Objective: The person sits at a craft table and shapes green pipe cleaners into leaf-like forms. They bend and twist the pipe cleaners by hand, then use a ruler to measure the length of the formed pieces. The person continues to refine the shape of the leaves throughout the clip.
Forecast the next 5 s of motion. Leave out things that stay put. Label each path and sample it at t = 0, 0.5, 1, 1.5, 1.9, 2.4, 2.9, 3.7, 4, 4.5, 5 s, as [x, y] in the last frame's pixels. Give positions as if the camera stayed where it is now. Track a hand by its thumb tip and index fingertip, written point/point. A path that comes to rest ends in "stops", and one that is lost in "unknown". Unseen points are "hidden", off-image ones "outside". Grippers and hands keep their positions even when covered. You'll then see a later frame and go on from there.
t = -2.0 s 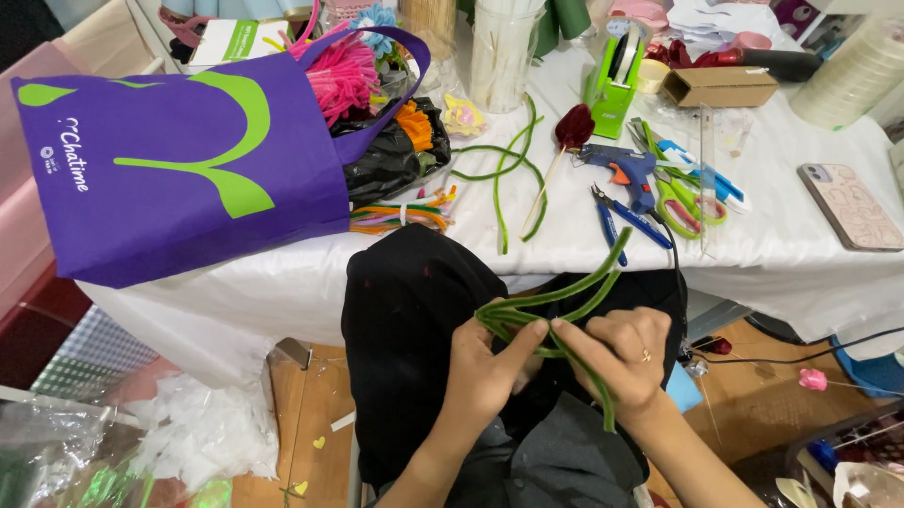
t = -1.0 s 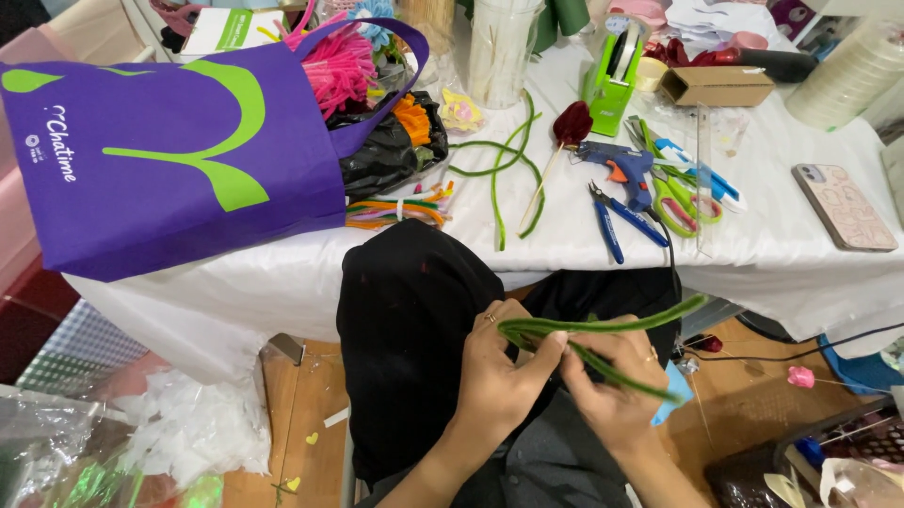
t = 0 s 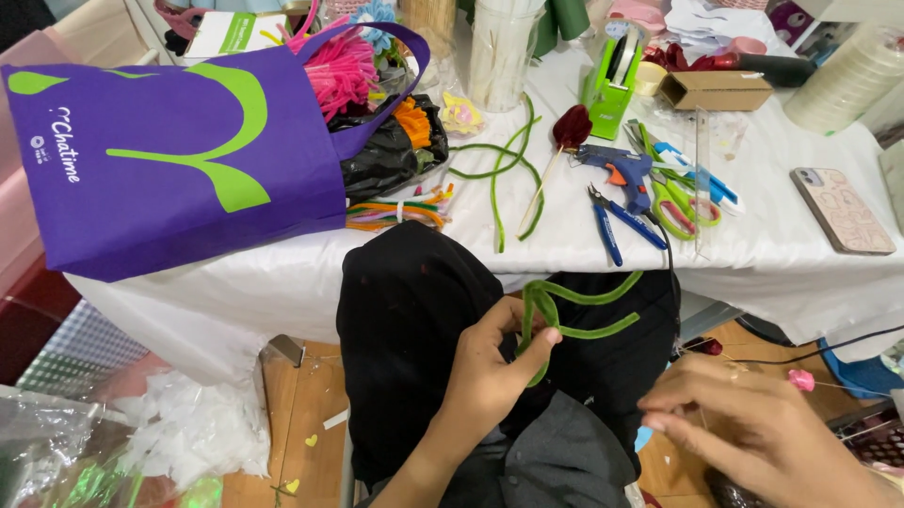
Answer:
green pipe cleaner leaf: [551, 319] [553, 317] [561, 325] [568, 337] [568, 334] [559, 342] [573, 336] [565, 339] [566, 342] [561, 345] [569, 338]
left hand: [554, 331]/[548, 335] [554, 328]/[542, 337] [554, 331]/[545, 344] [567, 340]/[561, 343] [565, 334]/[567, 333] [544, 330]/[545, 330] [559, 337]/[569, 339] [530, 330]/[533, 345] [529, 326]/[534, 338] [528, 324]/[530, 337] [578, 346]/[562, 352]
right hand: [655, 419]/[643, 416] [587, 313]/[588, 308] [576, 337]/[585, 341] [573, 342]/[568, 344] [575, 340]/[575, 345] [563, 351]/[566, 355] [581, 340]/[586, 347] [576, 339]/[572, 353] [574, 344]/[574, 358] [568, 355]/[565, 358] [573, 350]/[572, 345]

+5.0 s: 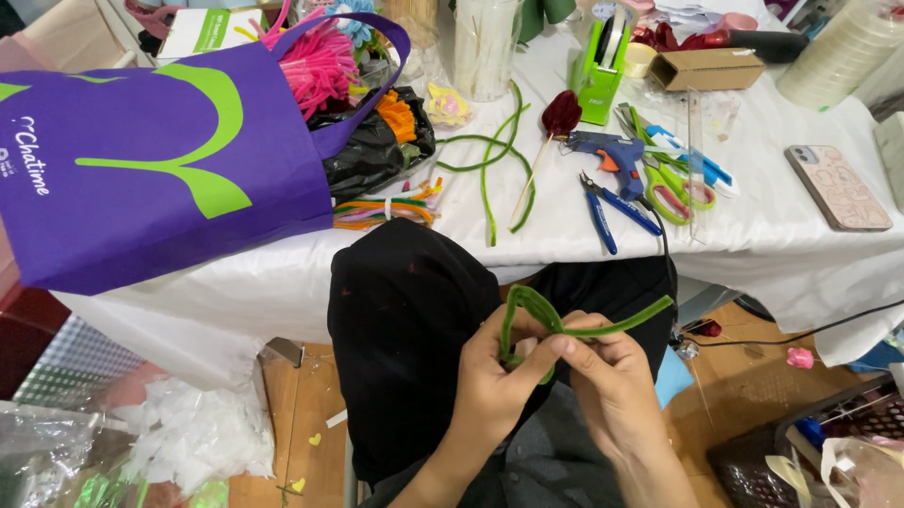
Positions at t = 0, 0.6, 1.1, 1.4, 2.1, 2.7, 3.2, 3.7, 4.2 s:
left hand: [565, 337]/[550, 344] [558, 330]/[541, 342] [534, 318]/[520, 331] [550, 331]/[547, 330] [554, 325]/[543, 328] [530, 321]/[545, 319] [565, 346]/[564, 314] [543, 321]/[551, 319] [549, 323]/[553, 326]
right hand: [562, 341]/[561, 335] [557, 342]/[565, 340] [582, 326]/[575, 329] [563, 342]/[566, 349] [550, 328]/[557, 340] [575, 324]/[568, 332] [569, 326]/[576, 348] [591, 344]/[568, 330] [587, 328]/[587, 330]

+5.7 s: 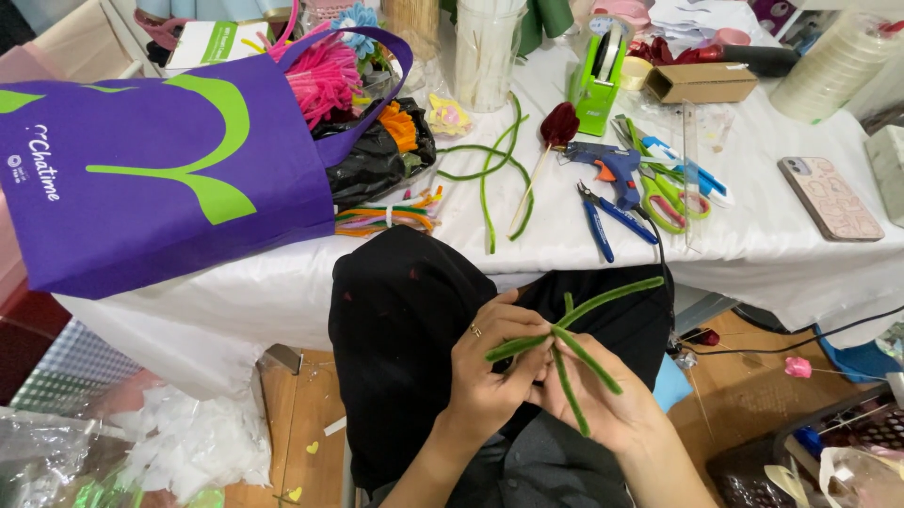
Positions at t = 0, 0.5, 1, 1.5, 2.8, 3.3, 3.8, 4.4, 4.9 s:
left hand: [549, 339]/[546, 334] [544, 321]/[537, 337] [548, 322]/[548, 319] [553, 335]/[557, 332] [551, 326]/[557, 327] [556, 335]/[550, 342] [559, 334]/[561, 335] [550, 331]/[544, 339] [548, 327]/[546, 339]
right hand: [553, 335]/[547, 345] [552, 328]/[554, 321] [548, 332]/[555, 331] [589, 314]/[565, 332] [559, 334]/[556, 339] [560, 349]/[571, 351] [567, 344]/[567, 360] [561, 341]/[559, 340] [574, 341]/[572, 321]

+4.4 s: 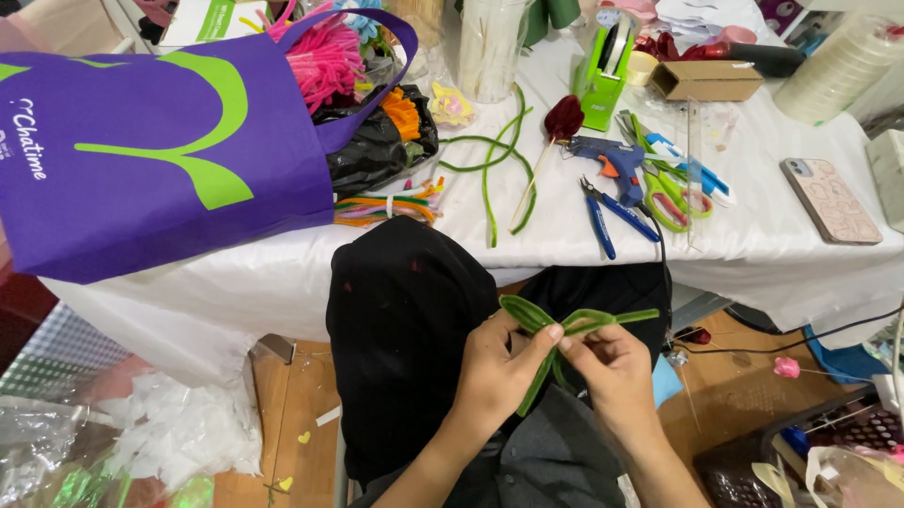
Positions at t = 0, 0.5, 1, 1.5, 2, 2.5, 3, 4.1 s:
green pipe cleaner leaf: [559, 330] [555, 322] [565, 338] [576, 353] [581, 364] [578, 372] [580, 377] [565, 381]
left hand: [554, 328]/[547, 336] [553, 323]/[550, 336] [566, 340]/[552, 355] [574, 357]/[570, 342] [565, 344]/[554, 366] [574, 349]/[569, 349] [580, 352]/[569, 359] [570, 360]/[562, 366]
right hand: [563, 338]/[561, 337] [577, 338]/[575, 317] [612, 346]/[603, 332] [606, 354]/[593, 336] [604, 347]/[604, 348] [594, 353]/[598, 335] [598, 348]/[584, 345] [587, 361]/[577, 325]

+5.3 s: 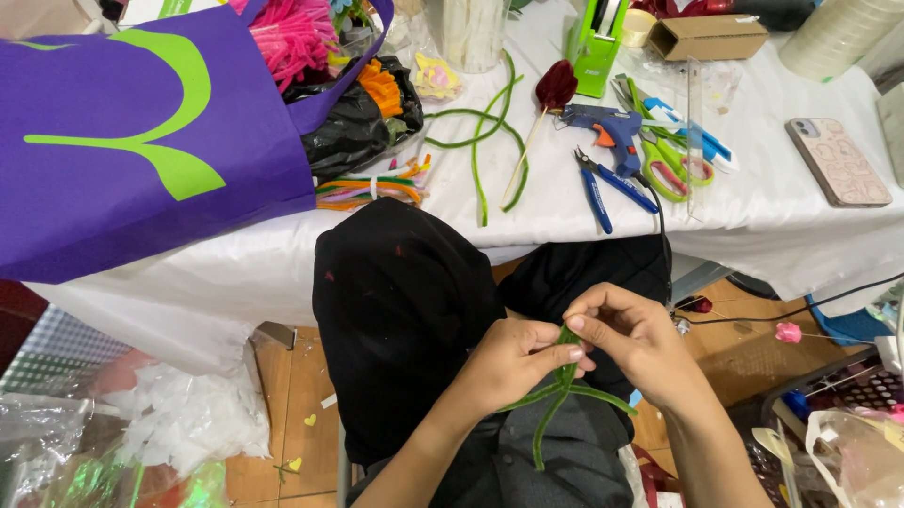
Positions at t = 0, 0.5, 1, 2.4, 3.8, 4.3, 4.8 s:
green pipe cleaner leaf: [565, 375] [586, 353] [588, 356] [574, 379] [543, 357] [534, 349] [537, 347]
left hand: [590, 349]/[573, 368] [514, 292]/[557, 286] [557, 333]/[570, 302] [572, 340]/[579, 331] [567, 346]/[557, 334] [563, 333]/[565, 331] [557, 336]/[565, 322]
right hand: [569, 321]/[560, 322] [611, 300]/[611, 308] [629, 310]/[635, 322] [599, 330]/[601, 346] [570, 330]/[568, 324] [572, 325]/[572, 322] [580, 324]/[584, 324]

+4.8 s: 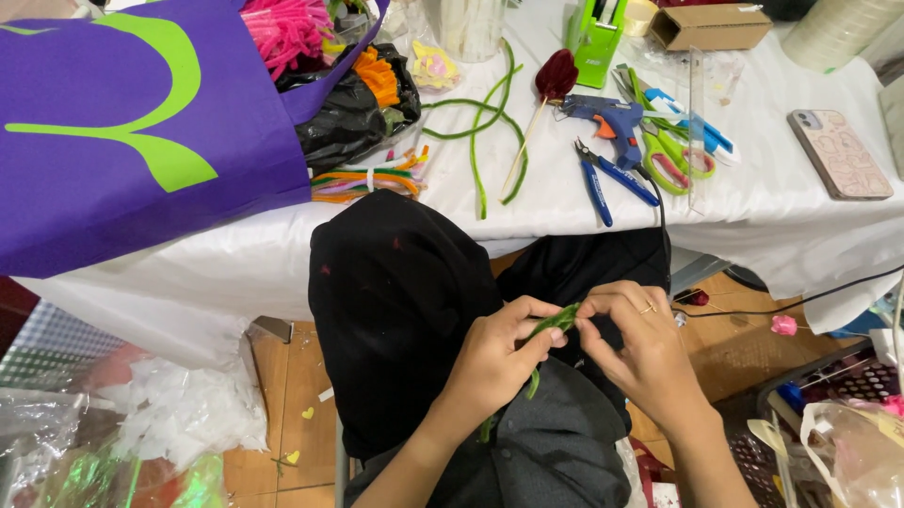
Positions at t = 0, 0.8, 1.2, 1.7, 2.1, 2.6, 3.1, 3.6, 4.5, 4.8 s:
green pipe cleaner leaf: [538, 343] [532, 374] [534, 381] [529, 386] [527, 370] [512, 390] [515, 403] [540, 353] [525, 342] [541, 355]
left hand: [559, 332]/[566, 318] [564, 343]/[577, 336] [572, 345]/[578, 349] [565, 355]/[572, 358] [560, 365]/[555, 372] [556, 364]/[558, 374] [567, 379]/[562, 392] [561, 357]/[560, 361] [527, 292]/[538, 291] [553, 312]/[558, 312]
right hand: [582, 320]/[586, 320] [575, 337]/[569, 329] [581, 337]/[567, 334] [571, 340]/[578, 351] [569, 347]/[576, 364] [568, 351]/[559, 339] [579, 376]/[581, 370] [573, 352]/[568, 363] [600, 328]/[597, 315] [587, 316]/[605, 285]

